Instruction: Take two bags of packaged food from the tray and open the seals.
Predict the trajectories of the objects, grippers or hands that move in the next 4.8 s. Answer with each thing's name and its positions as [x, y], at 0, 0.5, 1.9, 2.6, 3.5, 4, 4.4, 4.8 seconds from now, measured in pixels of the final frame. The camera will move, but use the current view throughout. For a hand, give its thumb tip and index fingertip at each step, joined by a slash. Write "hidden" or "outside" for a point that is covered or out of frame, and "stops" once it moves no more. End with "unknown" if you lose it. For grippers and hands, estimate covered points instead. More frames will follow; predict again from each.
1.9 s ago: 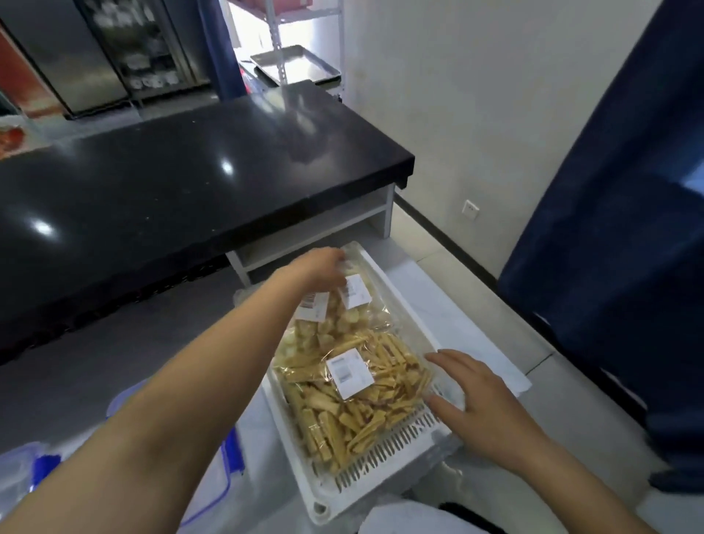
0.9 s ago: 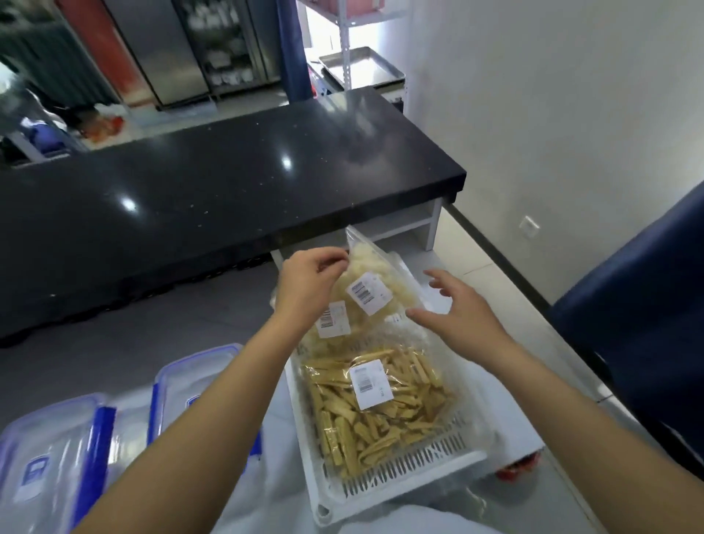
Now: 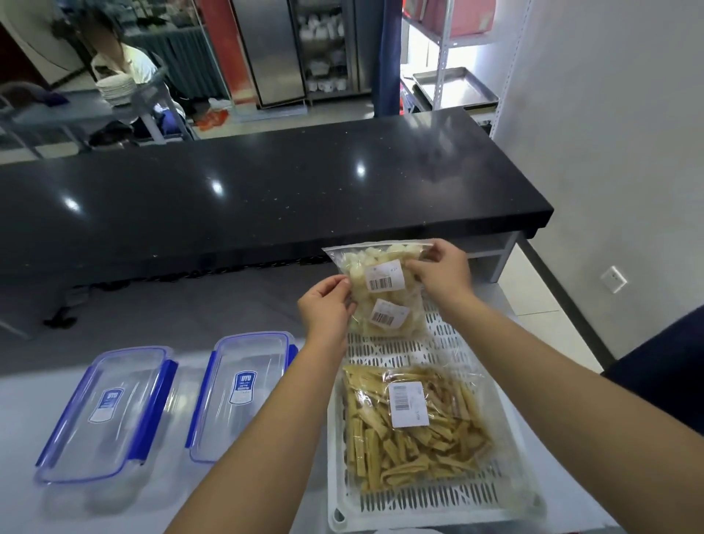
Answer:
zip bag of white food cubes: [383, 290] [384, 284] [400, 279] [400, 279] [400, 279] [393, 287] [394, 295] [376, 348]
zip bag of yellow food sticks: [416, 424] [416, 424] [418, 426] [405, 402] [463, 307] [460, 303] [462, 303] [462, 290]
left hand: [348, 283]/[350, 278] [350, 285]/[345, 274] [440, 350]/[446, 345] [412, 308]/[417, 305] [379, 250]/[371, 223] [369, 242]/[367, 240] [363, 244]/[369, 248] [373, 306]/[377, 305]
right hand: [406, 261]/[410, 255] [420, 283]/[431, 255] [489, 406]/[490, 384] [469, 379]/[465, 395] [484, 244]/[482, 252] [490, 251]/[486, 260] [484, 235]/[497, 207] [400, 319]/[401, 307]

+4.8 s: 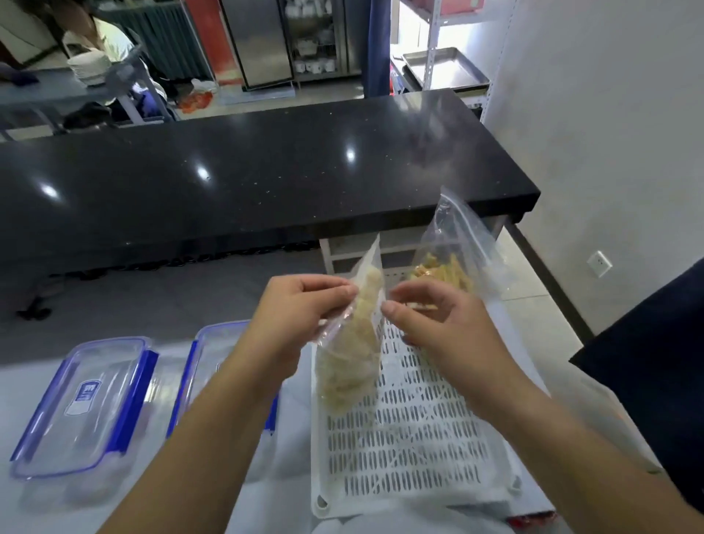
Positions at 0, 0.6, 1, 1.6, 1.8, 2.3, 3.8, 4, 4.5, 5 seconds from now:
zip bag of white food cubes: [352, 336] [354, 389] [350, 395] [355, 400] [357, 400] [353, 402] [351, 406] [351, 398] [349, 385] [334, 294]
left hand: [355, 292]/[359, 291] [367, 378]/[366, 385] [352, 381]/[345, 367] [367, 388]/[358, 362] [370, 394]/[359, 364] [365, 393]/[356, 366] [275, 383]/[281, 396] [294, 383]/[298, 394] [270, 356]/[287, 349] [277, 267]/[287, 256]
right hand: [381, 305]/[383, 294] [359, 366]/[357, 375] [360, 374]/[359, 382] [365, 378]/[363, 379] [362, 377]/[363, 381] [362, 385]/[357, 383] [421, 367]/[433, 380] [404, 373]/[417, 372] [403, 311]/[392, 311] [380, 240]/[368, 240]

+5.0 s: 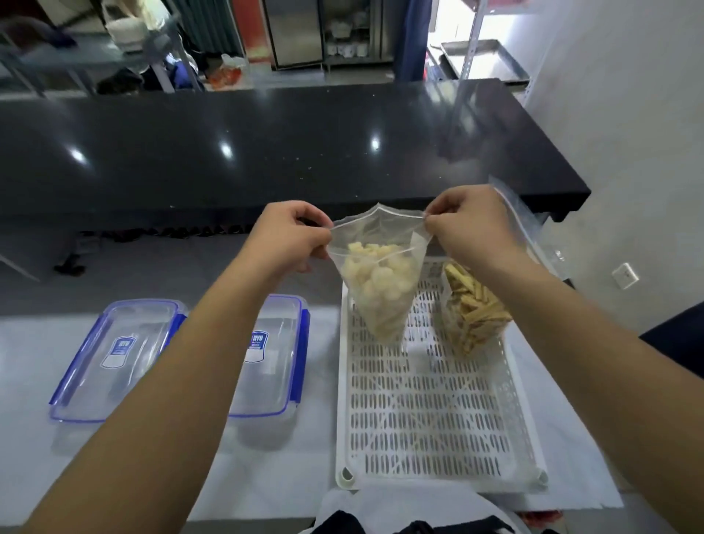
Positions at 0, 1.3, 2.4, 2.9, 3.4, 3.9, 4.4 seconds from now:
zip bag of white food cubes: [381, 273] [370, 282] stops
zip bag of yellow food sticks: [479, 297] [492, 283] [493, 286] [492, 287] [492, 270] [480, 276] [478, 275]
left hand: [323, 241]/[333, 232] [536, 219]/[515, 214] [511, 235]/[513, 241] [511, 227]/[510, 241] [511, 185]/[511, 210] [457, 209]/[451, 208] [430, 205]/[442, 207]
right hand: [428, 224]/[417, 223] [563, 236]/[552, 232] [523, 221]/[519, 231] [514, 231]/[506, 242] [537, 211]/[539, 225] [569, 237]/[568, 233] [574, 212]/[562, 208]

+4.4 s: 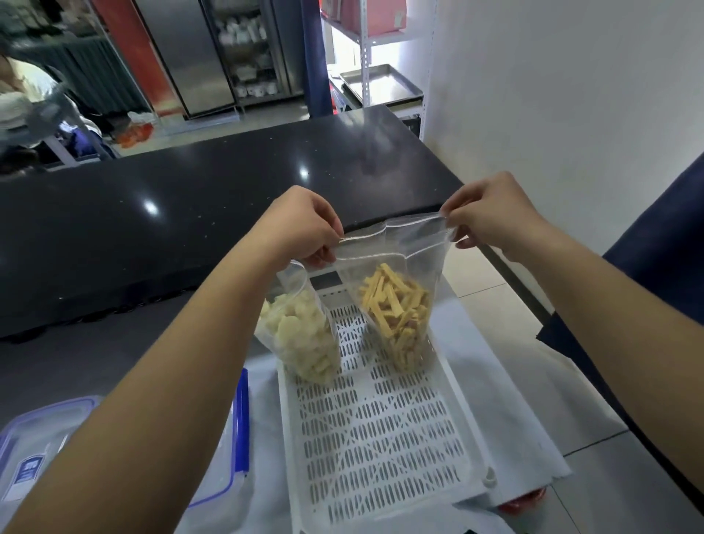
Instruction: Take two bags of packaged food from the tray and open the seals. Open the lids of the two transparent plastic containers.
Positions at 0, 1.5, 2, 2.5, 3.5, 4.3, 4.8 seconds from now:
clear container with blue latches: [222, 462] [222, 462] [222, 462] [154, 465] outside outside outside
clear lid with blue seal: [218, 454] [218, 454] [218, 454] [158, 444] outside outside outside
left hand: [327, 241]/[338, 240] [290, 522]/[222, 482] outside/[113, 526] [132, 493]/[124, 456] outside outside outside
right hand: [455, 220]/[444, 218] [322, 510]/[305, 449] [252, 533]/[248, 469] [175, 487]/[203, 424] outside outside outside

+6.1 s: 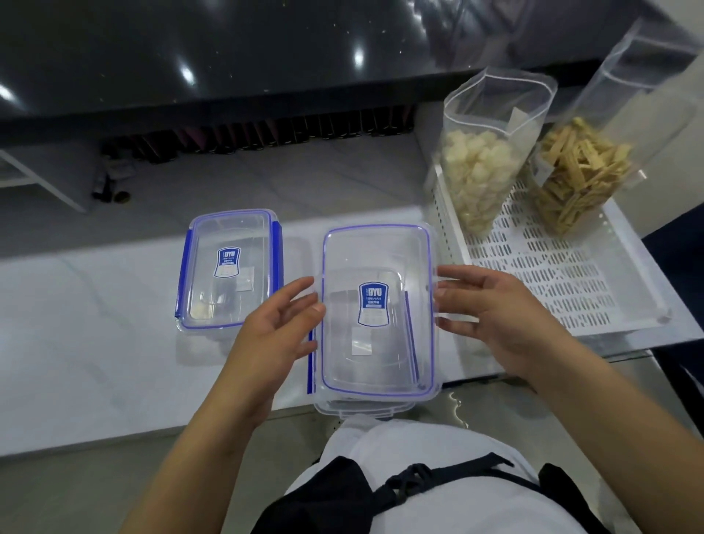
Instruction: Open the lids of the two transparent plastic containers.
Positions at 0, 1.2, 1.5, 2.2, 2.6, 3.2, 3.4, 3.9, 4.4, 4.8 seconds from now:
clear container with blue latches: [363, 341] [388, 292] [391, 263] [385, 254] stops
clear lid with blue seal: [375, 308] [488, 228] [500, 277] [508, 278] stops
clear container with blue latches: [231, 280] [231, 280] [231, 280] [231, 280] [231, 280] [234, 281] [237, 282] [222, 306] [209, 323] [192, 324]
clear lid with blue seal: [227, 266] [227, 266] [227, 266] [227, 266] [227, 266] [227, 267] [232, 266] [224, 293] [211, 308] [191, 310]
left hand: [318, 301]/[312, 274] [379, 353]/[346, 288] [387, 317]/[356, 260] [391, 324]/[349, 266] [356, 371]/[302, 317] [205, 311]/[177, 287] [188, 284]/[174, 272] [165, 310]/[173, 295] [140, 333]/[148, 320] [139, 329]/[152, 318]
right hand: [433, 299]/[430, 272] [548, 270]/[536, 249] [535, 311]/[521, 304] [520, 322]/[511, 304] [417, 335]/[394, 293] [285, 304]/[292, 269] [267, 271]/[283, 250] [258, 306]/[264, 294] [280, 326]/[279, 315] [228, 324]/[225, 325]

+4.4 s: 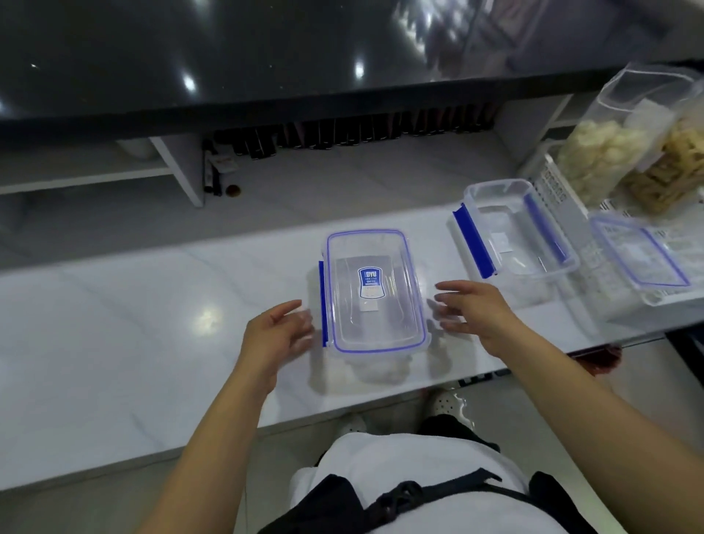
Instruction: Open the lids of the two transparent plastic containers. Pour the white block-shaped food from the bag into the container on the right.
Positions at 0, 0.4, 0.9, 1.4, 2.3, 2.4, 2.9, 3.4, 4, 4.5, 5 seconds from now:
clear container with blue latches: [371, 303] [370, 302] [377, 262] [376, 240] stops
clear lid with blue seal: [372, 288] [372, 287] [379, 246] [380, 224] [294, 301] [295, 309] [292, 314] [290, 289] stops
left hand: [308, 315]/[305, 304] [333, 305]/[333, 297] [346, 267]/[352, 261] [349, 259]/[348, 228] [283, 301]/[271, 278] [268, 313]/[253, 294] [255, 307]/[240, 292] [408, 282]/[388, 240] [579, 251]/[569, 204] [641, 128]/[627, 60] [621, 105]/[630, 98]
right hand: [442, 302]/[435, 293] [423, 296]/[416, 298] [425, 251]/[423, 251] [430, 239]/[431, 229] [294, 333]/[277, 313] [292, 333]/[279, 311] [394, 322]/[392, 285] [482, 291]/[492, 254] [684, 280]/[701, 250] [686, 250]/[680, 227] [698, 253]/[685, 228]

